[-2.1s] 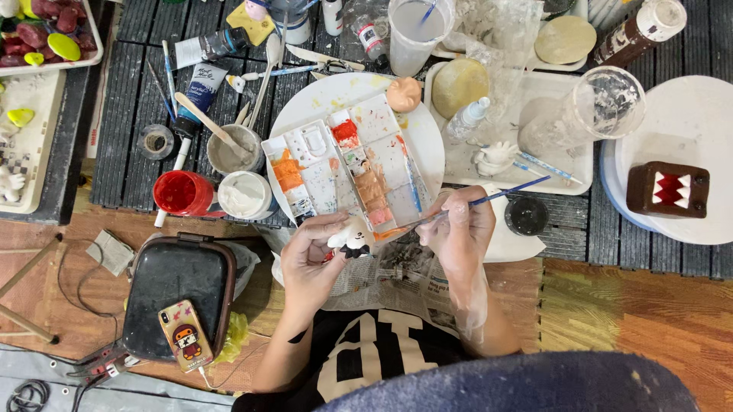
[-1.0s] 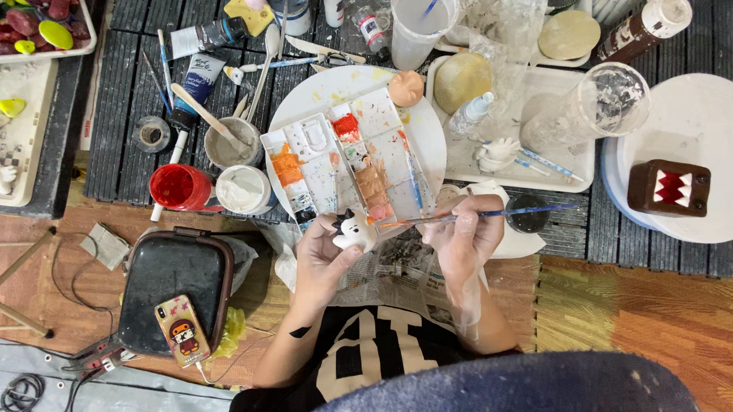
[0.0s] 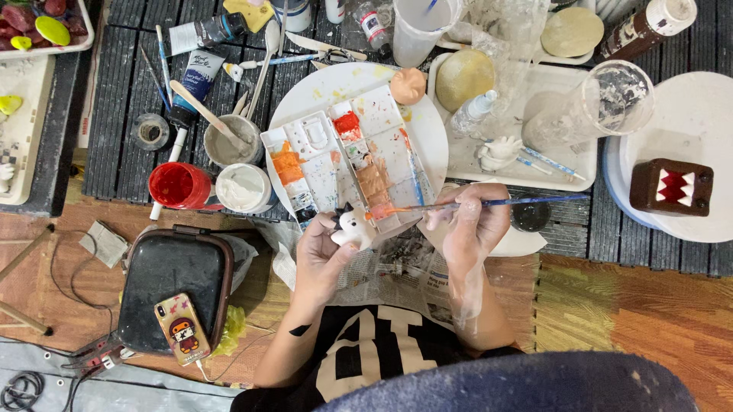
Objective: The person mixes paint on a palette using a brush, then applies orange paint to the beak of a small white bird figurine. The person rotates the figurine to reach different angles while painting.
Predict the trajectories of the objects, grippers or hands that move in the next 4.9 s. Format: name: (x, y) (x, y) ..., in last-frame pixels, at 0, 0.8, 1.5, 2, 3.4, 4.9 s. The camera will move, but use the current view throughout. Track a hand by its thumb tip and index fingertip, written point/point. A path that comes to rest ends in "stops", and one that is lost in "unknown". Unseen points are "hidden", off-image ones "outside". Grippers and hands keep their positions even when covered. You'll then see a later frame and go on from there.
small white bird figurine: (354, 229) (356, 227) (365, 236) (376, 243) (370, 240) (368, 235)
long blue paintbrush with orange tip: (481, 204) (474, 212) (504, 206) (490, 199) (500, 201) (491, 198)
left hand: (354, 246)/(341, 230) (343, 238)/(353, 222) (370, 254)/(358, 229) (371, 246)/(357, 242) (363, 247)/(353, 236) (364, 245)/(353, 230)
right hand: (468, 205)/(464, 195) (448, 212)/(449, 202) (493, 208)/(486, 201) (480, 196)/(470, 200) (498, 192)/(486, 194) (483, 197)/(471, 196)

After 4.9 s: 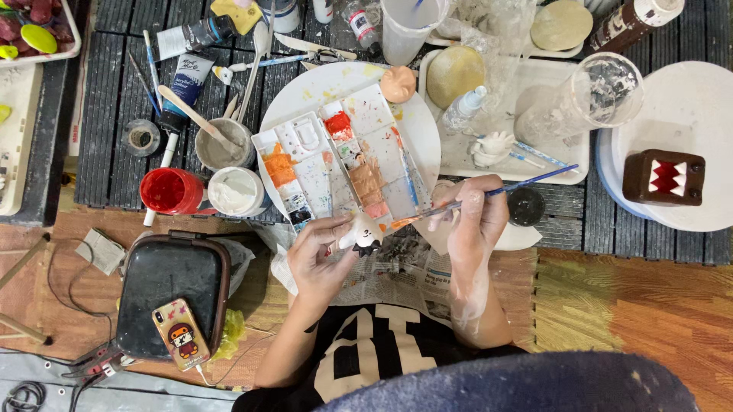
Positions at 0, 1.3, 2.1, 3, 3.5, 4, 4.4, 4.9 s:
small white bird figurine: (362, 235) (348, 222) (350, 224) (344, 228) (345, 230) (349, 232) (349, 231) (340, 227)
long blue paintbrush with orange tip: (483, 195) (457, 213) (510, 188) (454, 244) (451, 217) (441, 199) (442, 201) (417, 272)
left hand: (358, 245)/(346, 230) (335, 234)/(339, 227) (328, 225)/(345, 228) (324, 218)/(350, 219) (326, 220)/(350, 216) (330, 222)/(351, 218) (331, 221)/(355, 221) (319, 219)/(345, 213)
right hand: (475, 194)/(463, 193) (433, 211)/(436, 202) (502, 178)/(495, 179) (411, 241)/(411, 229) (413, 224)/(411, 220) (411, 210)/(410, 211) (420, 209)/(417, 209) (382, 258)/(402, 257)

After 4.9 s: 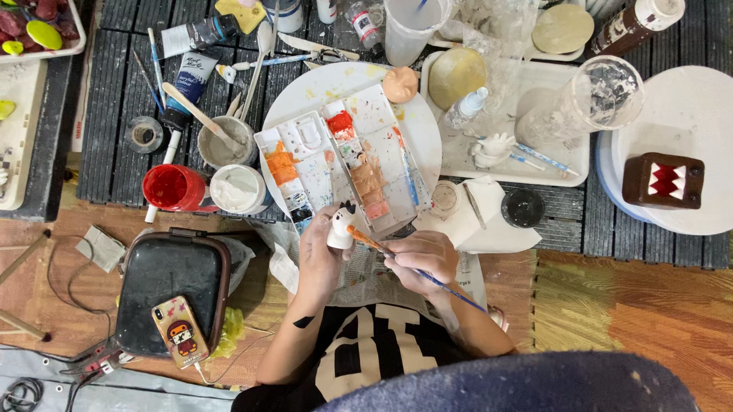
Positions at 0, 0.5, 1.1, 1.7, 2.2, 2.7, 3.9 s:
long blue paintbrush with orange tip: (418, 271) (417, 263) (456, 248) (448, 233) (447, 242) (447, 247) (441, 239)
left hand: (320, 217)/(346, 211) (320, 217)/(346, 212) (326, 219)/(342, 208) (349, 231)/(347, 208) (351, 232)/(348, 208) (355, 236)/(343, 211) (342, 227)/(333, 202)
right hand: (383, 257)/(403, 255) (385, 248)/(402, 250) (435, 230)/(443, 226) (421, 232)/(429, 226) (418, 236)/(429, 229) (418, 234)/(429, 230) (407, 230)/(415, 225)

